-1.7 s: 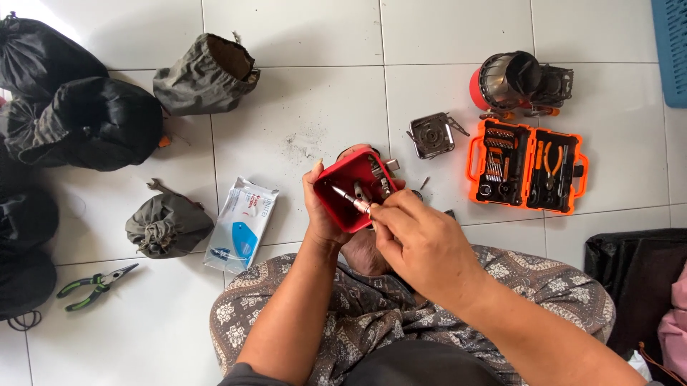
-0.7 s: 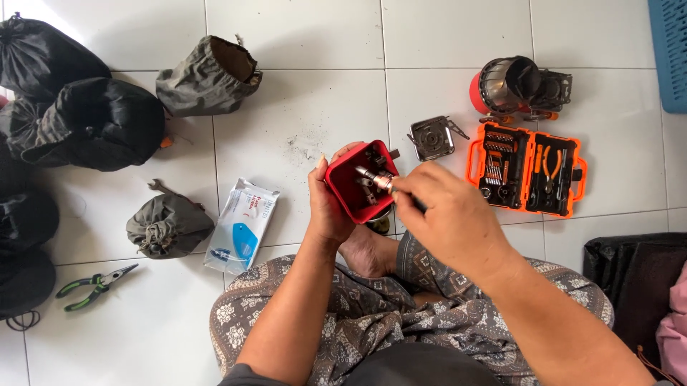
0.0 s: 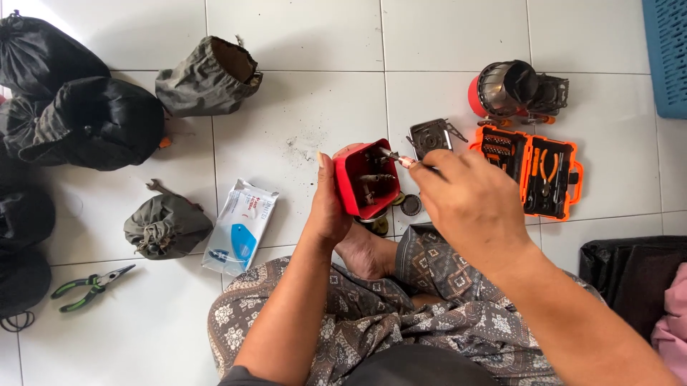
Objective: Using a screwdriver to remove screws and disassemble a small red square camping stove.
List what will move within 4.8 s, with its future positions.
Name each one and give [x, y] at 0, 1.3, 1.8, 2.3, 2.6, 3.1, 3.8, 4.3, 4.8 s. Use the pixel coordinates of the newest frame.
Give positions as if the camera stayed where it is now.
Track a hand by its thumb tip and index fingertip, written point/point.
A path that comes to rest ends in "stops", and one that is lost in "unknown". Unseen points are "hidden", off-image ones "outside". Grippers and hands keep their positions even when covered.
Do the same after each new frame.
red square camping stove body: [367, 180] [390, 191] [376, 179] [364, 179] [368, 182] [379, 179] [375, 178] [391, 180] [378, 181]
black and orange screwdriver: [419, 167] [433, 201] [443, 218] [521, 206] [534, 210] [431, 220] [437, 217] [424, 226] [447, 214]
left hand: [317, 151]/[361, 143] [379, 179]/[381, 163] [327, 176]/[357, 190] [297, 164]/[366, 163] [302, 166]/[380, 159] [321, 173]/[364, 157] [317, 172]/[357, 152] [349, 183]/[376, 143] [323, 178]/[376, 148]
right hand: [425, 170]/[418, 174] [434, 208]/[425, 192] [452, 227]/[437, 192] [566, 247]/[550, 204] [581, 238]/[587, 200] [426, 244]/[438, 221] [443, 233]/[438, 219] [421, 240]/[423, 233] [459, 222]/[459, 216]

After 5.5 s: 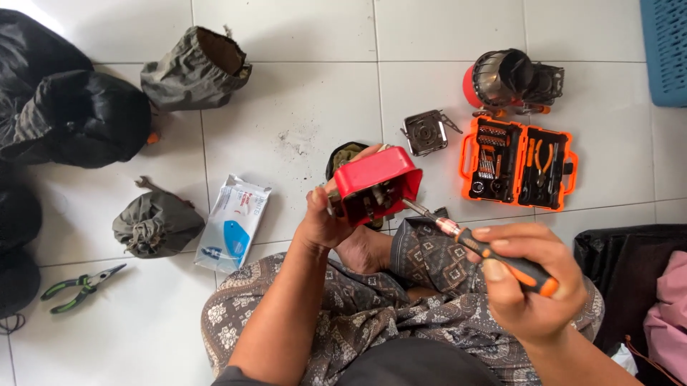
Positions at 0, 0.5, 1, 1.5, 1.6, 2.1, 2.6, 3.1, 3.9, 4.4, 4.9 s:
red square camping stove body: [377, 186] [379, 184] [369, 181] [366, 176] [366, 176] [385, 177] [382, 197] [387, 209] [392, 210] [390, 199] [386, 196]
black and orange screwdriver: [470, 241] [437, 227] [440, 217] [448, 247] [434, 244] [441, 241] [447, 222] [430, 222] [436, 218] stops
left hand: [315, 193]/[381, 147] [325, 191]/[380, 145] [302, 173]/[367, 163] [304, 174]/[363, 164] [307, 176]/[361, 165] [331, 171]/[369, 159] [320, 167]/[373, 168] [334, 176]/[375, 184] [339, 178]/[378, 189] [332, 172]/[368, 179] [326, 172]/[386, 166]
right hand: [493, 261]/[505, 247] [435, 255]/[444, 241] [455, 235]/[465, 221] [472, 269]/[480, 253] [442, 267]/[456, 250] [457, 265]/[470, 248] [467, 247]/[480, 215] [444, 243]/[457, 206] [451, 234]/[460, 200] [458, 227]/[483, 205] [456, 227]/[484, 206]

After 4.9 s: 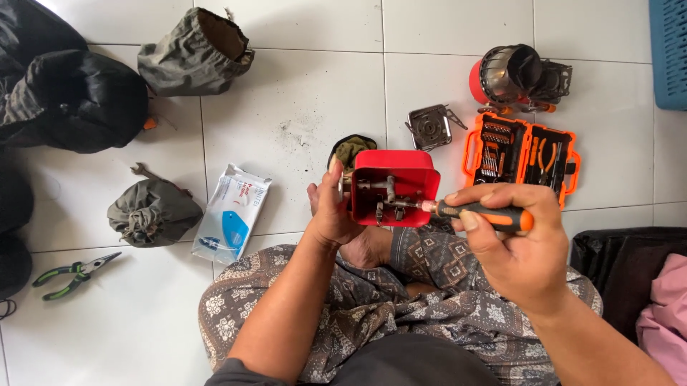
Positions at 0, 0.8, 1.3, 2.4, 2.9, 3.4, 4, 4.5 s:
red square camping stove body: [393, 190] [407, 199] [400, 196] [404, 202] [401, 197] [401, 197] [395, 190] [382, 177]
black and orange screwdriver: [449, 210] [431, 262] [457, 242] [451, 217] [450, 209] [451, 207] [457, 205] [460, 198]
left hand: [333, 163]/[394, 159] [345, 173]/[390, 175] [342, 171]/[363, 173] [354, 177]/[384, 181] [347, 169]/[382, 175] [346, 167]/[384, 173] [334, 165]/[386, 162] [327, 154]/[387, 142]
right hand: [467, 223]/[498, 203] [434, 300]/[429, 281] [472, 268]/[487, 239] [461, 238]/[480, 208] [462, 223]/[480, 195] [466, 223]/[488, 194] [470, 212]/[499, 194] [478, 207]/[506, 190]

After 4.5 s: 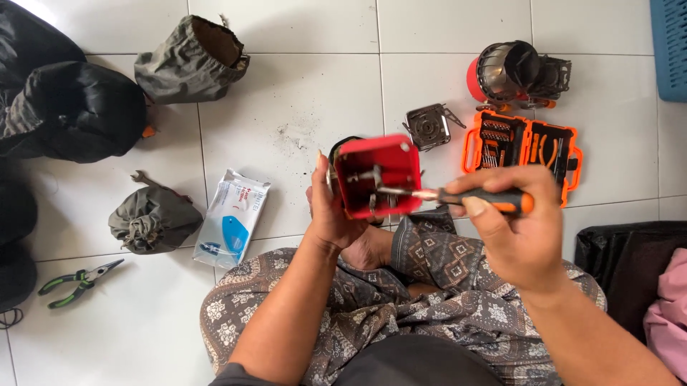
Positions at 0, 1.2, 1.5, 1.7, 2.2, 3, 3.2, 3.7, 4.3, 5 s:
red square camping stove body: [377, 177] [370, 156] [372, 156] [371, 156] [373, 157] [370, 168] [358, 161] [367, 171] [384, 170] [401, 189]
black and orange screwdriver: [453, 197] [391, 238] [388, 232] [388, 231] [385, 227] [389, 237] [434, 246] [488, 221] [417, 196] [416, 206]
left hand: [320, 155]/[381, 142] [316, 164]/[361, 141] [318, 162]/[362, 141] [317, 163]/[361, 142] [338, 176]/[360, 129] [316, 173]/[360, 152] [300, 159]/[355, 140] [317, 151]/[384, 144] [326, 152]/[382, 150] [339, 167]/[349, 181]
right hand: [472, 206]/[499, 189] [387, 279]/[406, 276] [381, 267]/[389, 265] [384, 266]/[390, 263] [385, 260]/[386, 258] [395, 265]/[400, 253] [460, 270]/[479, 256] [527, 239]/[561, 227] [426, 215]/[444, 195] [425, 223]/[424, 206]

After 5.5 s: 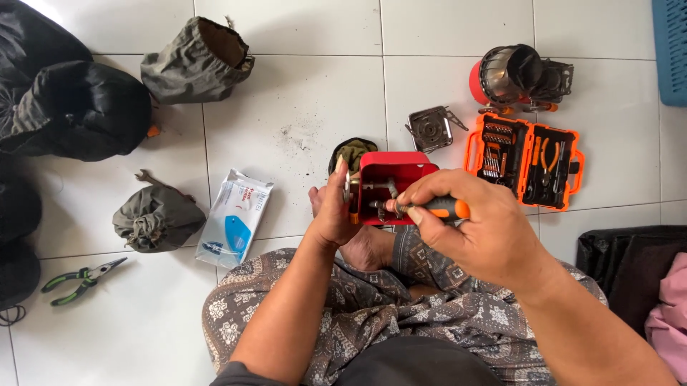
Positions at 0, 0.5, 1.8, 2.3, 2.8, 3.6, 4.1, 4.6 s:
black and orange screwdriver: [409, 206] [406, 208] [443, 187] [456, 183] [448, 180] [459, 187] [452, 191] [460, 183]
left hand: [337, 164]/[368, 167] [330, 164]/[373, 164] [344, 166]/[356, 178] [347, 162]/[391, 174] [346, 162]/[400, 166] [333, 159]/[376, 159] [330, 158]/[368, 155] [331, 156]/[366, 156]
right hand: [419, 220]/[418, 204] [416, 225]/[417, 210] [460, 195]/[472, 179] [474, 186]/[492, 176] [463, 185]/[481, 173] [477, 186]/[497, 177] [465, 191]/[487, 182] [474, 184]/[496, 176]

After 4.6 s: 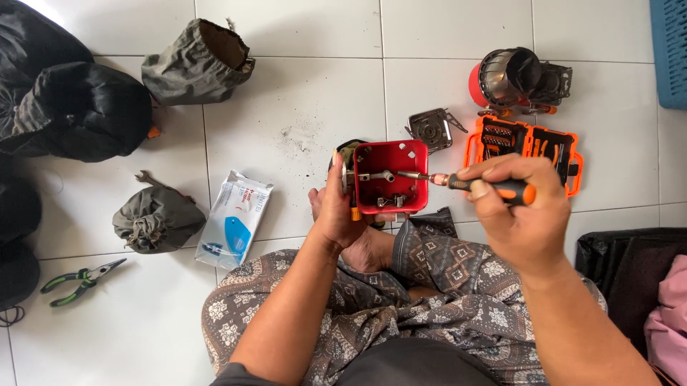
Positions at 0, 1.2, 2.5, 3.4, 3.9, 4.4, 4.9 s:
red square camping stove body: [391, 177] [383, 176] [406, 195] [400, 200] [401, 199] [399, 192] [401, 192]
black and orange screwdriver: [460, 183] [457, 189] [465, 184] [443, 188] [443, 189] [451, 181] [451, 180]
left hand: [333, 156]/[367, 156] [324, 147]/[336, 164] [346, 173]/[347, 187] [348, 174]/[342, 191] [347, 173]/[342, 193] [331, 173]/[355, 179] [337, 168]/[365, 177]
right hand: [475, 185]/[497, 177] [478, 187]/[489, 190] [490, 186]/[513, 170] [461, 194]/[479, 180] [462, 197]/[478, 184] [473, 177]/[483, 179] [475, 173]/[485, 175]

